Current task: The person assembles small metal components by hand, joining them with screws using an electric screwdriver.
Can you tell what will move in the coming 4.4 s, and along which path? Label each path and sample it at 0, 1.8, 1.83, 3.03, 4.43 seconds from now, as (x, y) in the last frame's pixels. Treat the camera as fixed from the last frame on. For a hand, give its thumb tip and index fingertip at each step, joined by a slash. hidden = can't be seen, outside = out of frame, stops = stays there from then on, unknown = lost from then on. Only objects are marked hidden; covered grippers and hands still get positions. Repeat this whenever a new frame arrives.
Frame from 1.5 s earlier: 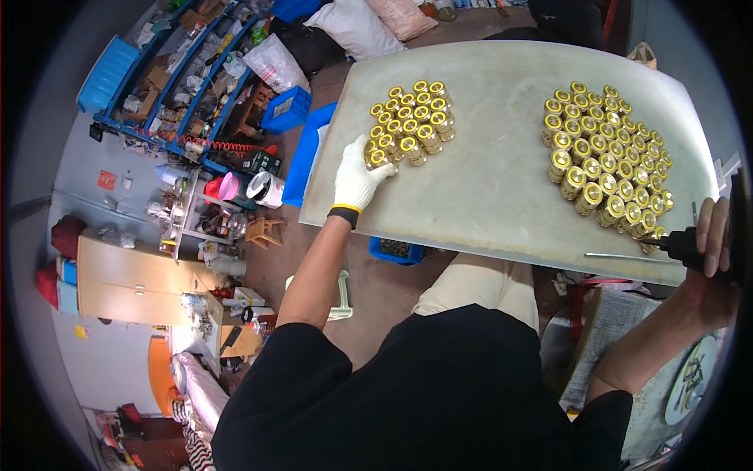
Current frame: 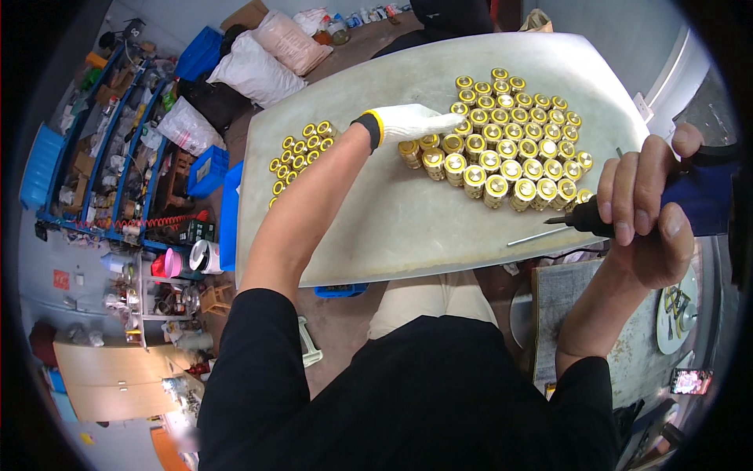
blue electric screwdriver: (688, 200) (408, 129) (409, 127) (398, 124) (383, 125)
left hand: (457, 123)/(443, 127) (436, 219)/(420, 207) (435, 219)/(421, 206) (415, 217)/(399, 198) (417, 218)/(404, 207)
right hand: (674, 224)/(668, 117) (376, 185)/(377, 152) (376, 185)/(378, 151) (363, 176)/(352, 137) (359, 182)/(343, 147)

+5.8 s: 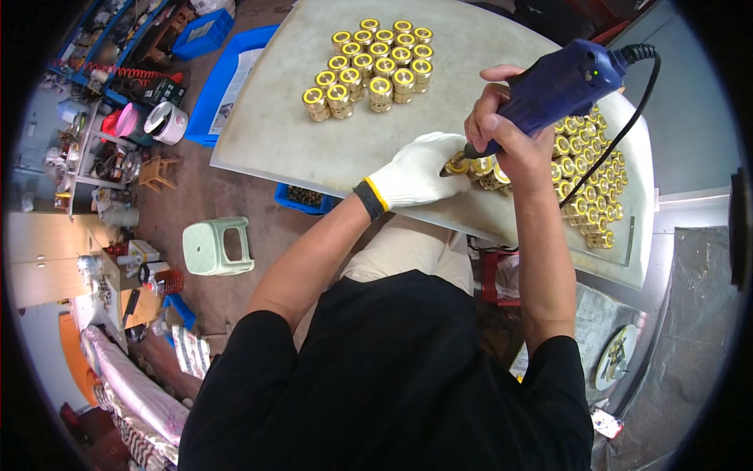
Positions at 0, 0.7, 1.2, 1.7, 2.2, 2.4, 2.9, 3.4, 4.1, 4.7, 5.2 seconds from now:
blue electric screwdriver: (551, 94) (525, 87) (680, 238) (683, 268) (680, 270) (687, 271) (690, 232) (648, 186) (630, 162) (622, 156) (677, 203)
brass cylinder: (456, 165) (455, 164) (480, 185) (475, 189) (371, 139) (377, 137) (372, 128) stops
brass cylinder: (481, 166) (481, 166) (481, 166) (477, 168) (376, 114) (383, 118) (387, 110) stops
brass cylinder: hidden hidden (480, 164) (473, 163) (353, 116) (359, 115) (358, 106) stops
brass cylinder: hidden hidden (522, 182) (522, 182) (522, 182) (522, 182) (522, 182) (512, 196) hidden hidden (522, 180)
brass cylinder: hidden hidden (540, 163) (540, 163) (540, 163) (540, 163) (529, 162) (535, 189) stops
left hand: (463, 181)/(467, 152) (468, 176)/(455, 157) (479, 201)/(485, 138) (473, 204)/(491, 194) (372, 147)/(390, 126) (371, 147)/(397, 119) (560, 163)/(544, 156) (539, 192)/(540, 161) (540, 201)/(539, 174) (536, 200)/(537, 179) (512, 189)/(540, 152)
right hand: (484, 120)/(481, 74) (463, 112)/(476, 82) (665, 231)/(678, 174) (680, 268)/(694, 212) (685, 275)/(700, 222) (684, 274)/(701, 216) (657, 217)/(670, 175) (610, 167)/(621, 143) (586, 154)/(598, 130) (569, 154)/(585, 134) (636, 188)/(646, 136)

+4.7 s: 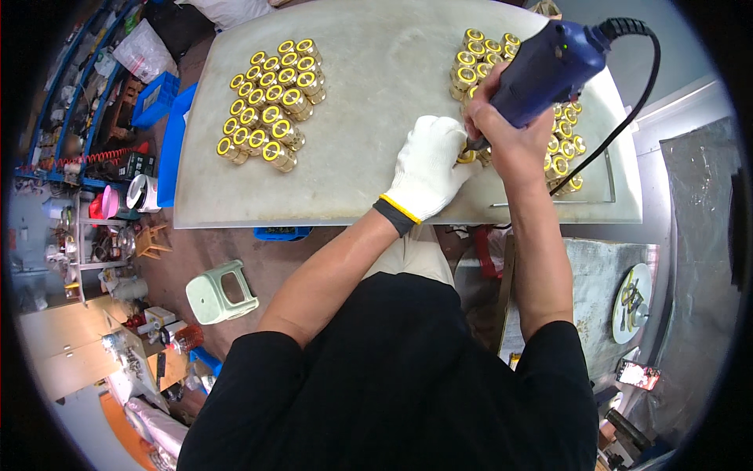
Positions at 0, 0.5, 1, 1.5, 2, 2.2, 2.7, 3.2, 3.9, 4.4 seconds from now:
blue electric screwdriver: (537, 80) (624, 107) (540, 77) (519, 61) (509, 59) (507, 57) (490, 64) (502, 61) (482, 60) (453, 60)
left hand: (471, 165)/(465, 143) (438, 164)/(452, 114) (450, 167)/(440, 139) (449, 166)/(437, 144) (454, 167)/(434, 151) (453, 166)/(435, 149) (453, 164)/(436, 150) (451, 169)/(443, 142) (434, 170)/(427, 143) (434, 166)/(416, 153)
right hand: (468, 105)/(480, 74) (549, 109)/(549, 41) (465, 94)/(471, 49) (460, 90)/(451, 44) (448, 91)/(441, 48) (443, 96)/(442, 57) (424, 112)/(428, 79) (441, 108)/(430, 54) (413, 111)/(400, 58) (388, 116)/(390, 79)

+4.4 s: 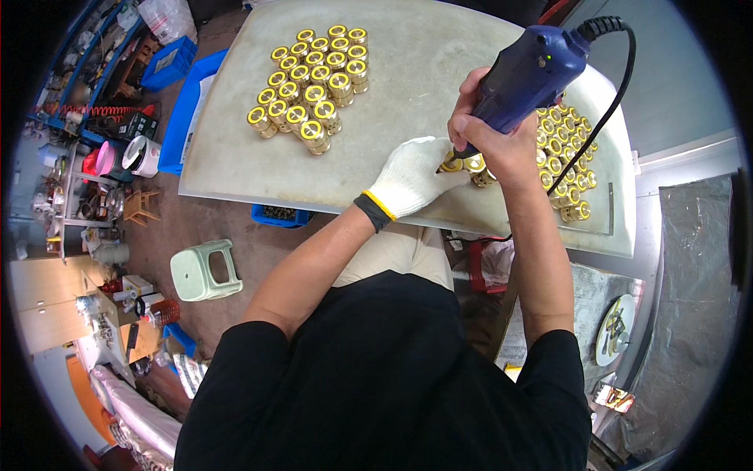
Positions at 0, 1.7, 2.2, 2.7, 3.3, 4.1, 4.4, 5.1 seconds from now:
blue electric screwdriver: (521, 86) (687, 249) (694, 253) (695, 255) (693, 242) (650, 188) (570, 113) (556, 103)
brass cylinder: (474, 164) (421, 66) (429, 64) (397, 55) stops
brass cylinder: (486, 177) (412, 50) (426, 45) (395, 36) stops
brass cylinder: (452, 161) (395, 61) (406, 56) (377, 51) stops
brass cylinder: hidden hidden hidden hidden (501, 108) (470, 172) stops
brass cylinder: hidden hidden hidden hidden (498, 127) (444, 169) (450, 161) (452, 162)
brass cylinder: hidden hidden hidden (491, 107) (472, 118) (416, 165) hidden hidden
left hand: (466, 175)/(450, 160) (428, 87)/(426, 67) (447, 65)/(446, 53) (520, 71)/(501, 80) (540, 105)/(509, 97) (470, 174)/(457, 150) (457, 184)/(458, 139) (457, 175)/(454, 143)
right hand: (452, 121)/(459, 87) (679, 250)/(693, 186) (692, 252)/(704, 195) (693, 259)/(709, 201) (687, 245)/(700, 188) (601, 171)/(613, 120) (506, 113)/(516, 76) (495, 103)/(507, 72)

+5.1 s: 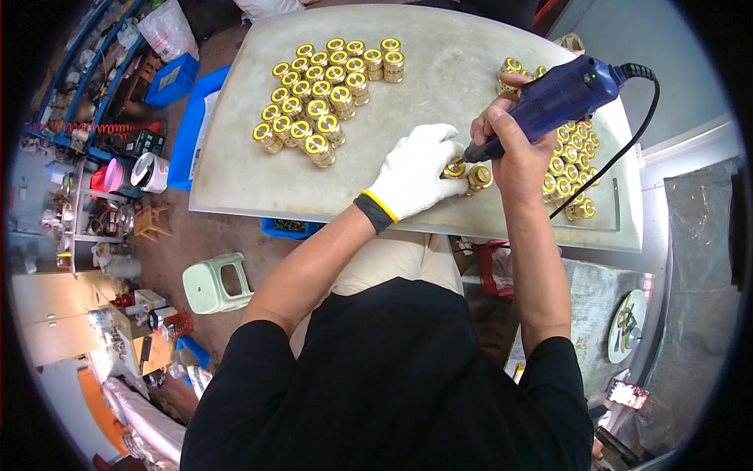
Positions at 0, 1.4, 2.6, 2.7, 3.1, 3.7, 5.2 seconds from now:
blue electric screwdriver: (551, 104) (540, 89) (497, 78) (498, 80) (505, 78) (466, 73) (521, 86)
left hand: (460, 181)/(456, 150) (440, 178)/(440, 142) (440, 175)/(433, 155) (440, 175)/(432, 155) (436, 181)/(433, 142) (425, 180)/(414, 156) (429, 185)/(416, 158)
right hand: (491, 108)/(501, 77) (463, 110)/(468, 65) (425, 116)/(432, 86) (426, 115)/(432, 84) (436, 116)/(431, 64) (399, 116)/(396, 71) (437, 116)/(445, 62)

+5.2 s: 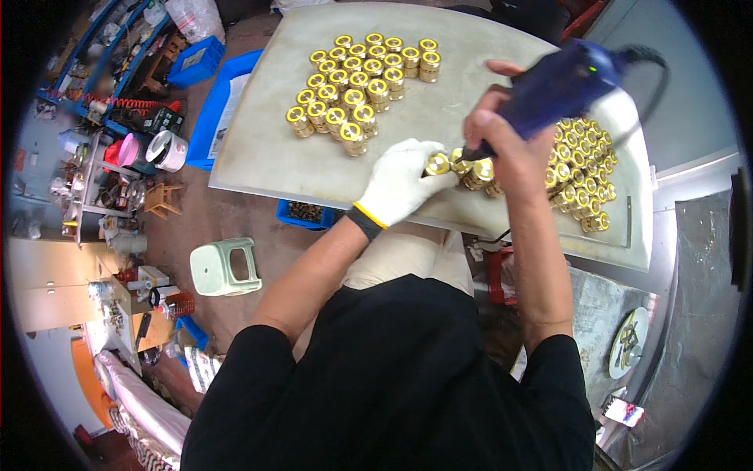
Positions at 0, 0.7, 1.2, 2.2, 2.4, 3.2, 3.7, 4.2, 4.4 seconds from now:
blue electric screwdriver: (553, 94) (599, 130) (590, 123) (666, 185) (680, 222) (689, 246) (692, 251) (708, 258) (710, 255)
brass cylinder: (495, 187) (495, 187) (495, 187) (482, 194) (465, 191) (459, 162) (413, 140) (406, 139) (406, 139)
brass cylinder: (479, 174) (502, 179) (504, 179) hidden hidden (441, 173) (398, 154) (419, 160) (419, 160)
brass cylinder: (461, 162) hidden hidden hidden hidden (453, 143) (409, 119) (423, 122) (423, 122)
brass cylinder: (438, 164) hidden hidden hidden hidden (428, 159) (384, 139) (405, 138) (405, 138)
left hand: (453, 182)/(442, 155) (505, 198)/(491, 174) (510, 196)/(498, 173) (477, 208)/(483, 191) (460, 202)/(467, 193) (473, 177)/(459, 149) (429, 153)/(416, 117) (544, 152)/(533, 133) (552, 143)/(542, 143)
right hand: (474, 114)/(484, 65) (547, 130)/(556, 99) (533, 127)/(543, 100) (622, 168)/(637, 122) (653, 213)/(669, 156) (679, 239)/(691, 179) (686, 248)/(696, 190) (698, 247)/(713, 200) (700, 243)/(715, 200)

